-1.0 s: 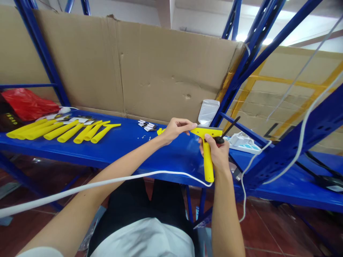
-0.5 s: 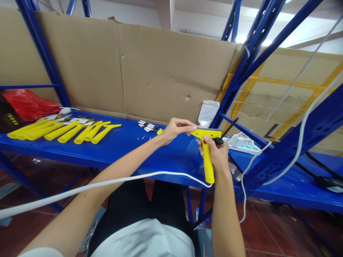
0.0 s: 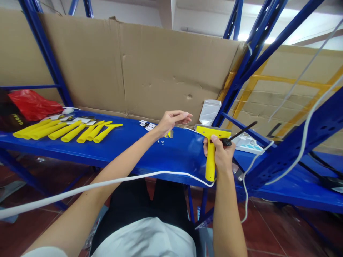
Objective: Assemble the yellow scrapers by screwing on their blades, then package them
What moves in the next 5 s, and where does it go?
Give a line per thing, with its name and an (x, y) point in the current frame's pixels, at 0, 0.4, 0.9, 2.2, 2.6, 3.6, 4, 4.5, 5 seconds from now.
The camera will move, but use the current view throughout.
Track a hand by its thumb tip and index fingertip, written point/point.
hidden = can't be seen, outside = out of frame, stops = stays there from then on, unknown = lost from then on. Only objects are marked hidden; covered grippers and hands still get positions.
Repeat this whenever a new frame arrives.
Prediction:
yellow scraper: (211, 148) (215, 146) (212, 148) (193, 154) (192, 155) (194, 152) (194, 152) (192, 154) (184, 158)
red and black screwdriver: (226, 141) (232, 143) (227, 141) (198, 139) (195, 140) (203, 138) (202, 139) (198, 140) (187, 142)
left hand: (189, 114)/(191, 117) (163, 123)/(163, 125) (164, 139)/(165, 138) (181, 140)/(180, 138) (181, 142)/(179, 139) (162, 142)/(163, 139) (162, 144)/(162, 142) (173, 131)/(171, 129) (185, 138)/(182, 138)
right hand: (210, 134)/(208, 143) (214, 133)/(211, 142) (211, 133)/(209, 142) (184, 139)/(186, 146) (182, 140)/(184, 148) (190, 134)/(190, 141) (189, 135)/(188, 143) (185, 137)/(185, 143) (175, 142)/(175, 147)

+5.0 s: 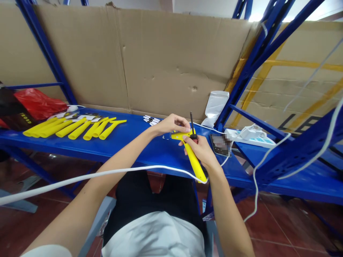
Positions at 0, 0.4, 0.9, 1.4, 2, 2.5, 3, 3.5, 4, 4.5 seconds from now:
yellow scraper: (191, 153) (191, 153) (190, 153) (197, 144) (196, 131) (160, 135) (152, 138) stops
red and black screwdriver: (193, 136) (193, 137) (193, 136) (209, 132) (206, 133) (216, 134) (199, 137) stops
left hand: (192, 133)/(188, 132) (190, 137)/(187, 134) (190, 135)/(189, 131) (197, 145)/(201, 126) (188, 142)/(199, 125) (167, 132)/(162, 124) (155, 134)/(153, 123) (154, 134)/(153, 121) (156, 134)/(156, 122) (158, 134)/(156, 124)
right hand: (181, 137)/(181, 142) (180, 136)/(181, 140) (181, 136)/(181, 141) (196, 124)/(195, 133) (192, 126)/(195, 139) (202, 128)/(213, 134) (196, 138)/(198, 133) (198, 132)/(202, 131) (193, 134)/(197, 133) (195, 133)/(200, 131)

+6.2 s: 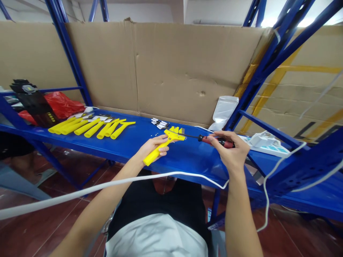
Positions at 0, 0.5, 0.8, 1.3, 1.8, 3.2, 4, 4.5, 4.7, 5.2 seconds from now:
right hand: (209, 136)/(213, 134) (207, 136)/(212, 135) (207, 136)/(211, 135) (206, 136)/(210, 136) (206, 137)/(210, 136) (206, 137)/(212, 135) stops

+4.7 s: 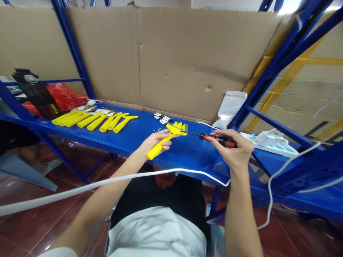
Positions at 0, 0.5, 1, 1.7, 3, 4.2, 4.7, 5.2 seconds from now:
yellow scraper: (164, 141) (164, 141) (165, 141) (164, 140) (169, 142) (169, 143) stops
red and black screwdriver: (210, 138) (211, 136) (242, 132) (235, 135) hidden (220, 138) (223, 140) (217, 143)
left hand: (171, 134)/(172, 130) (171, 134)/(172, 130) (173, 134)/(173, 128) (171, 134)/(175, 124) (177, 138)/(177, 132) stops
right hand: (208, 137)/(213, 133) (209, 136)/(215, 132) (251, 125)/(250, 126) (228, 141)/(235, 144) unknown

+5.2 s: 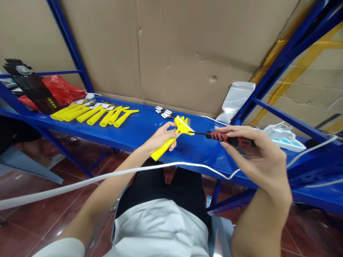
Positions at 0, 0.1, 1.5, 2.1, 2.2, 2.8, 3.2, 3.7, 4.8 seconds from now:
red and black screwdriver: (224, 138) (224, 137) (229, 129) (226, 129) (222, 127) (225, 127) (221, 127) stops
right hand: (222, 145)/(225, 136) (222, 144)/(225, 135) (218, 132)/(244, 119) (211, 131)/(243, 117) (211, 133)/(236, 115) (211, 133)/(240, 116) (208, 135)/(234, 118) (201, 133)/(228, 121) (200, 131)/(233, 115)

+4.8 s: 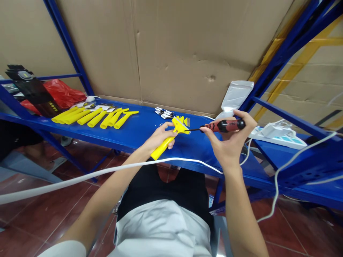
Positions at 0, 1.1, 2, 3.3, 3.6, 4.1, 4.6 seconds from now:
yellow scraper: (170, 138) (169, 138) (168, 137) (159, 124) (159, 126) (160, 127) (161, 128)
red and black screwdriver: (219, 126) (216, 127) (214, 126) (234, 122) (217, 125) (205, 129) (212, 124)
left hand: (180, 133)/(175, 127) (179, 133)/(174, 126) (179, 133)/(173, 126) (162, 123)/(160, 111) (163, 124)/(161, 112) (164, 125)/(162, 113) (166, 125)/(163, 114)
right hand: (199, 130)/(231, 114) (203, 131)/(227, 118) (203, 131)/(224, 115) (227, 118)/(251, 119) (207, 123)/(231, 122) (196, 129)/(215, 125) (205, 124)/(227, 122)

